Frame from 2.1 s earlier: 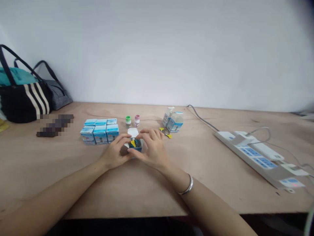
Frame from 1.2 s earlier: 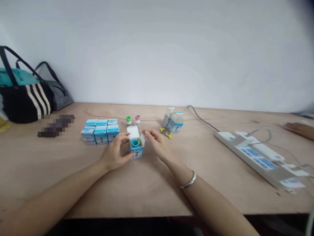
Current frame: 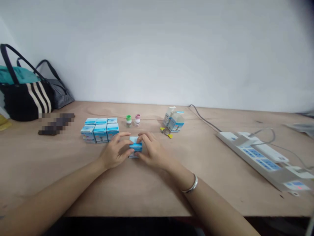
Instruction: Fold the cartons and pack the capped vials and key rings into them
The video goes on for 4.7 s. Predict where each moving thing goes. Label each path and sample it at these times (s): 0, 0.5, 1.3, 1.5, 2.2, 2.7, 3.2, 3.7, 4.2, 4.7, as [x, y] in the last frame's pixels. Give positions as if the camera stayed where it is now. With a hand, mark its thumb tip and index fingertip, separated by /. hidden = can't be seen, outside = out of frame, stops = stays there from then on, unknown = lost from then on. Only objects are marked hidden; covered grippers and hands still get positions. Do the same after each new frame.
blue and white carton: [135, 147] [125, 125] [122, 124] stops
blue and white carton: [176, 123] [176, 123] [179, 118] [155, 120] [132, 142] [132, 143] [133, 143] [132, 145] [134, 147] [135, 147]
green-capped vial: [129, 121] [129, 121] [129, 121] [129, 121] [129, 121] [128, 120] [140, 111] [137, 136] [134, 144] [134, 144]
left hand: [131, 148]/[132, 143] [127, 144]/[127, 143] [129, 148]/[131, 148] [129, 147]/[131, 142] [132, 151]/[128, 136] [131, 153]/[128, 136] [131, 153]/[128, 135] [132, 152]/[129, 134] [132, 154]/[130, 135] [132, 152]/[132, 142]
right hand: [137, 152]/[138, 144] [129, 128]/[127, 122] [169, 124]/[170, 119] [152, 129]/[149, 123] [140, 135]/[139, 132] [133, 120]/[128, 117] [144, 111]/[143, 110] [141, 139]/[141, 139] [149, 132]/[145, 131] [166, 130]/[166, 132]

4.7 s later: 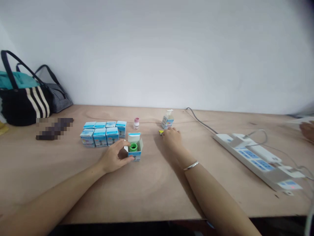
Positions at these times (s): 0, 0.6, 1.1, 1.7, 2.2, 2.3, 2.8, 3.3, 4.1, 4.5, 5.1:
blue and white carton: [134, 151] [134, 152] [135, 152] [135, 151] [135, 150] [135, 150] [135, 150] [128, 137] [124, 133] stops
blue and white carton: [168, 120] [168, 120] [168, 120] [168, 120] [168, 120] [168, 120] [168, 120] [168, 120] [165, 117] [137, 135] [133, 146]
key ring with yellow tag: [162, 132] [132, 142] [133, 143] [138, 147] hidden hidden hidden hidden hidden hidden hidden
left hand: [132, 156]/[131, 146] [132, 156]/[130, 145] [133, 156]/[132, 145] [132, 156]/[131, 144] [132, 155]/[132, 146] [132, 155]/[132, 145] [131, 154]/[129, 141] [125, 147]/[124, 145] [128, 151]/[129, 148] [131, 154]/[131, 141] [131, 157]/[128, 142]
right hand: [165, 133]/[164, 135] [138, 148]/[140, 150] [136, 146]/[138, 145] [143, 138]/[142, 134] [140, 143]/[139, 134] [138, 144]/[138, 134] [136, 156]/[137, 149] [130, 141]/[131, 132] [161, 123]/[159, 121] [139, 144]/[136, 145] [142, 127]/[140, 126]

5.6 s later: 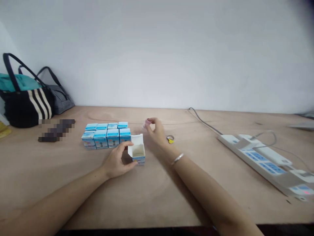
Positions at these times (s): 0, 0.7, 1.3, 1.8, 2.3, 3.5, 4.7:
blue and white carton: [138, 152] [138, 154] [140, 154] [139, 157] [139, 156] [140, 155] [132, 128]
pink-capped vial: [147, 125] [138, 151] [137, 150] [137, 150] [137, 150] hidden hidden
key ring with yellow tag: [170, 140] [170, 140] [169, 139] [142, 146] [141, 147] hidden hidden
left hand: [135, 161]/[132, 144] [136, 161]/[133, 141] [135, 160]/[137, 150] [135, 161]/[137, 149] [135, 160]/[135, 151] [134, 158]/[131, 146] [106, 143]/[99, 124]
right hand: [147, 123]/[148, 119] [140, 151]/[140, 144] [166, 137]/[168, 140] [144, 151]/[144, 149] [143, 150]/[145, 150] [141, 152]/[140, 151] [134, 129]/[134, 121]

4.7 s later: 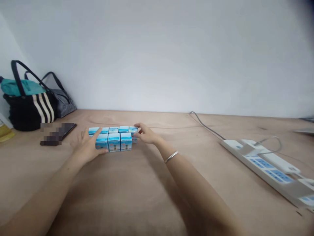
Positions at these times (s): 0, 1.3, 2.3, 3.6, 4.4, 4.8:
blue and white carton: [124, 129] [146, 123] stops
blue and white carton: [126, 141] [151, 128] [151, 130] [136, 154] [135, 155] [130, 155]
blue and white carton: [133, 133] [154, 125] stops
blue and white carton: [114, 142] [141, 130] stops
blue and white carton: [102, 142] [131, 129] stops
blue and white carton: [93, 131] [121, 120] stops
blue and white carton: [104, 130] [129, 120] stops
blue and white carton: [114, 130] [138, 121] stops
green-capped vial: hidden hidden hidden hidden [136, 151] [145, 147]
left hand: [106, 147]/[101, 128] [134, 149]/[135, 135] [132, 169]/[132, 150] [134, 158]/[127, 143] [134, 162]/[131, 140] [133, 159]/[133, 146]
right hand: [135, 134]/[135, 125] [140, 143]/[140, 135] [148, 141]/[147, 133] [135, 149]/[135, 145] [139, 152]/[138, 149] [137, 157]/[137, 158]

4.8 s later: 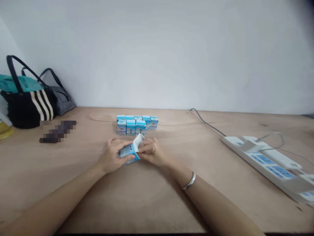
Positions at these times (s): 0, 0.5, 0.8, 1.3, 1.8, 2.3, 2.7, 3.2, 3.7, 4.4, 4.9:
blue and white carton: [130, 151] [129, 154] [129, 153] [127, 152] [128, 148] [136, 153] [136, 146] [136, 151] [126, 150] [97, 136] [97, 138]
green-capped vial: [145, 144] [155, 140] [157, 133] [159, 131] stops
key ring with yellow tag: hidden [150, 159] [150, 159] [152, 157] [168, 139] [171, 141] stops
left hand: [133, 156]/[133, 142] [132, 157]/[134, 147] [132, 156]/[134, 146] [126, 155]/[126, 143] [126, 154]/[126, 142] [127, 147]/[128, 143] [124, 146]/[127, 138] [129, 150]/[133, 146] [119, 143]/[121, 140] [114, 143]/[112, 141] [130, 157]/[131, 145]
right hand: [137, 154]/[137, 155] [159, 135]/[160, 137] [160, 132]/[159, 129] [154, 163]/[155, 158] [164, 137]/[168, 136] [138, 163]/[134, 147] [143, 154]/[139, 140] [144, 149]/[141, 144] [143, 144]/[143, 140] [145, 135]/[142, 127] [141, 134]/[141, 127]

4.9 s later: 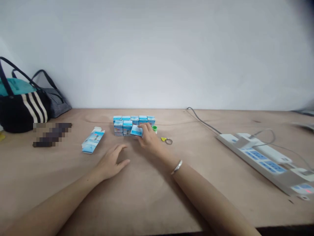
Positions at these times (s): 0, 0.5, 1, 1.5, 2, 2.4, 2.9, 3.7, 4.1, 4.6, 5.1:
blue and white carton: [137, 132] [134, 155] [134, 155] [134, 156] [128, 157] [129, 158] [128, 158] [129, 157] [132, 152] stops
green-capped vial: hidden hidden [133, 151] [133, 151] [137, 154] [148, 141] [145, 131] stops
key ring with yellow tag: hidden hidden hidden hidden hidden [148, 160] [148, 160] [149, 155] [166, 137] [168, 143] [168, 143]
left hand: [127, 158]/[127, 146] [131, 157]/[128, 141] [132, 161]/[130, 142] [133, 161]/[133, 145] [130, 160]/[134, 146] [130, 160]/[134, 145] [129, 159]/[131, 145] [125, 154]/[126, 149] [126, 159]/[125, 152] [128, 160]/[126, 141] [121, 149]/[125, 142]
right hand: [138, 135]/[137, 128] [131, 151]/[133, 145] [138, 145]/[137, 141] [140, 151]/[141, 150] [139, 160]/[144, 162] [151, 137]/[153, 138] [147, 133]/[148, 129] [147, 158]/[150, 154] [163, 139]/[165, 141] [137, 157]/[137, 144] [137, 162]/[135, 146]

